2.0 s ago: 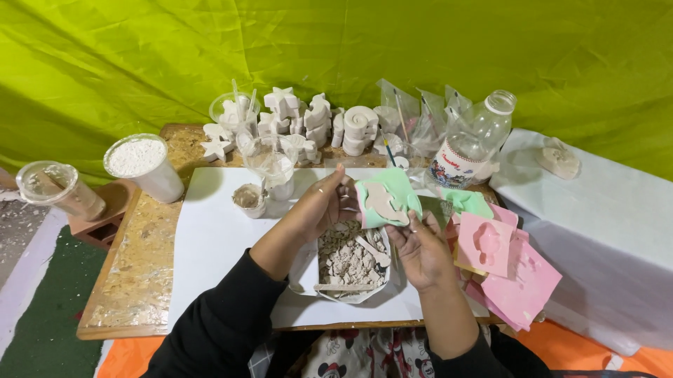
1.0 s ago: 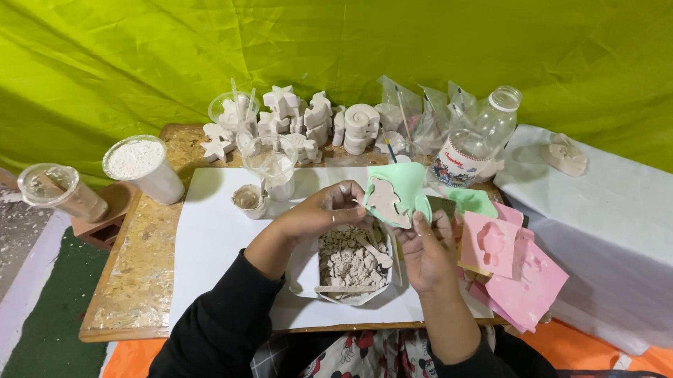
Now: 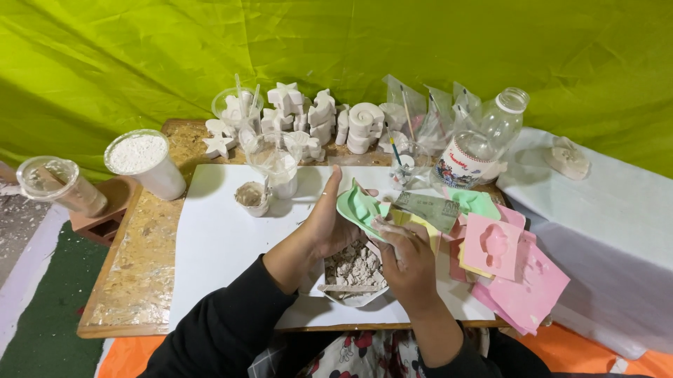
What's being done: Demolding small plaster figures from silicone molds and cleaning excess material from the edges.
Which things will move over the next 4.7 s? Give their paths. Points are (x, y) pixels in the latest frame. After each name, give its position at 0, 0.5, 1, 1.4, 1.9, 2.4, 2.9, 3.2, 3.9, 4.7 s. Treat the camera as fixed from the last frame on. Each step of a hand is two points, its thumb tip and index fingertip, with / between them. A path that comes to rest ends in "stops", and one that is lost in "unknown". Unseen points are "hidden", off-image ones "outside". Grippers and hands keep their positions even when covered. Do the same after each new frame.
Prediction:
mint green silicone mold: (364, 210) (363, 212) (370, 215) (384, 216) (407, 203) (412, 211) (411, 213) (472, 197) (473, 203) (479, 214)
small plaster dolphin figure: (373, 227) (364, 239) (362, 234) (362, 233) (357, 224) (355, 216) (353, 216) (357, 217) (373, 219) (357, 199)
left hand: (339, 163)/(386, 189) (336, 169)/(388, 193) (354, 180)/(382, 192) (363, 182)/(366, 197) (367, 178)/(385, 201) (386, 207)/(380, 215) (382, 194)/(377, 202) (366, 183)/(377, 198) (379, 201)/(380, 192) (344, 172)/(355, 177)
right hand: (374, 237)/(381, 236) (378, 237)/(387, 235) (385, 238)/(392, 231) (407, 232)/(405, 234) (434, 226)/(438, 217) (407, 227)/(441, 213) (413, 228)/(443, 206) (479, 224)/(495, 219) (489, 236)/(494, 212) (370, 267)/(369, 250)

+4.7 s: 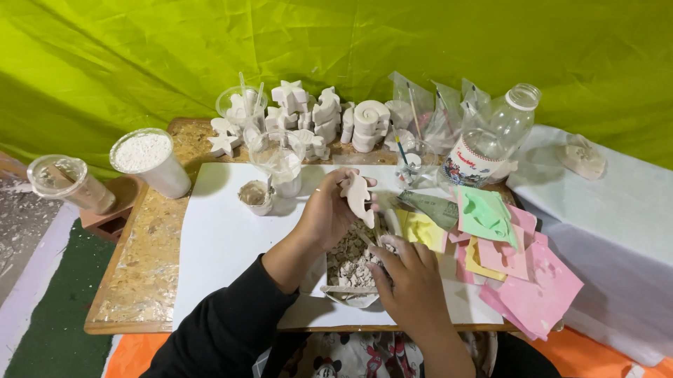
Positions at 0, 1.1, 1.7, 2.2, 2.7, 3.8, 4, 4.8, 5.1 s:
small plaster dolphin figure: (360, 198) (372, 202) (379, 210) (381, 215) (387, 219) (371, 204) (371, 205) (370, 203) (368, 196)
thin plaster-coated scraping tool: (373, 247) (395, 235) (395, 234) (397, 237) (400, 239) (398, 236) stops
left hand: (347, 171)/(358, 176) (364, 192)/(377, 175) (371, 193)/(384, 194) (376, 198)/(385, 199) (385, 208)/(393, 209) (386, 208)/(375, 174) (386, 209)/(376, 176) (376, 196)/(373, 182) (382, 216)/(367, 170)
right hand: (372, 267)/(372, 250) (396, 255)/(401, 231) (399, 253)/(399, 239) (397, 252)/(399, 242) (402, 251)/(405, 241) (403, 261)/(404, 239) stops

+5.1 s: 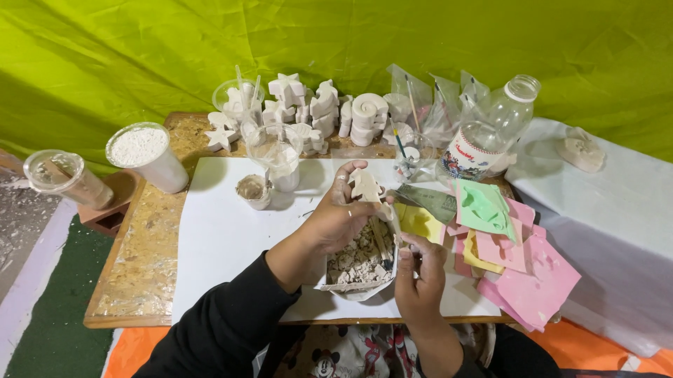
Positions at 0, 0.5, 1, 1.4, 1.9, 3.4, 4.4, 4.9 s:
small plaster dolphin figure: (367, 191) (380, 204) (378, 202) (374, 202) (362, 198) (375, 211) (385, 213) (386, 215)
thin plaster-coated scraping tool: (396, 227) (403, 242) (402, 243) (404, 243) (385, 233) (395, 226) (396, 238) (398, 244)
left hand: (380, 211)/(366, 165) (389, 224)/(386, 189) (386, 216)/(381, 186) (386, 211)/(379, 185) (351, 171)/(358, 177) (373, 183)/(383, 195) (380, 199)/(388, 197) (380, 203)/(390, 201)
right hand: (406, 253)/(405, 236) (391, 242)/(396, 233) (388, 243)/(394, 232) (394, 241)/(400, 228) (391, 248)/(391, 237) (379, 248)/(379, 240) (394, 250)/(397, 241) (397, 251)/(400, 243)

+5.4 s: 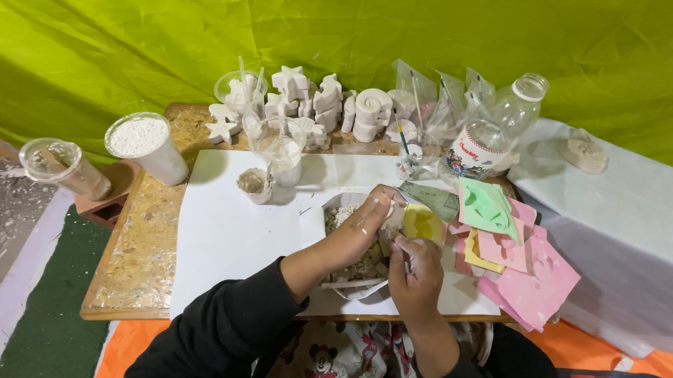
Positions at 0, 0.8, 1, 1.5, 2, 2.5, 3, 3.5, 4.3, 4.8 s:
small plaster dolphin figure: (394, 214) (391, 212) (395, 216) (394, 213) (395, 214) (371, 202) (350, 191) (358, 195) (364, 196) (365, 197)
thin plaster-coated scraping tool: (401, 245) (404, 237) (408, 237) (405, 236) (407, 237) (390, 214) (371, 202) (374, 203) (381, 205) (386, 207)
left hand: (386, 196)/(403, 209) (381, 193)/(392, 194) (388, 200)/(398, 200) (386, 198)/(397, 198) (387, 207)/(397, 203) (359, 198)/(368, 190) (332, 187)/(339, 179) (343, 193)/(352, 184) (346, 194)/(359, 187) (346, 182)/(361, 177)
right hand: (396, 248)/(397, 242) (402, 247)/(407, 236) (406, 246)/(409, 236) (405, 247)/(407, 238) (406, 246)/(407, 238) (390, 232)/(390, 218) (374, 217)/(374, 202) (378, 216)/(374, 205) (387, 216)/(382, 208) (392, 218)/(393, 205)

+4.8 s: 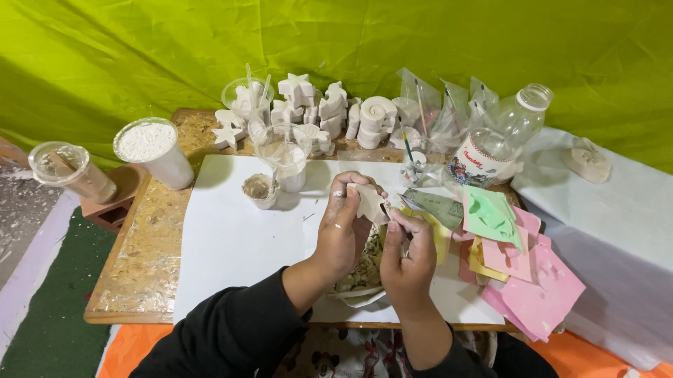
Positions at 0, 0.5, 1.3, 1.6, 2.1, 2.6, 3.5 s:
small plaster dolphin figure: (369, 204) (374, 207) (376, 210) (380, 212) (385, 213) (390, 220) (361, 196)
thin plaster-coated scraping tool: (390, 214) (395, 217) (400, 218) (398, 216) (401, 217) (405, 224) (404, 229)
left hand: (351, 189)/(365, 184) (356, 190)/(372, 186) (359, 194)/(376, 194) (369, 198)/(382, 197) (374, 204)/(389, 204) (379, 214)/(397, 212) (341, 176)/(353, 177)
right hand: (395, 225)/(397, 213) (401, 229)/(403, 219) (405, 235)/(403, 224) (404, 231)/(403, 222) (406, 230)/(404, 221) (411, 236)/(412, 224) (410, 236)/(410, 231)

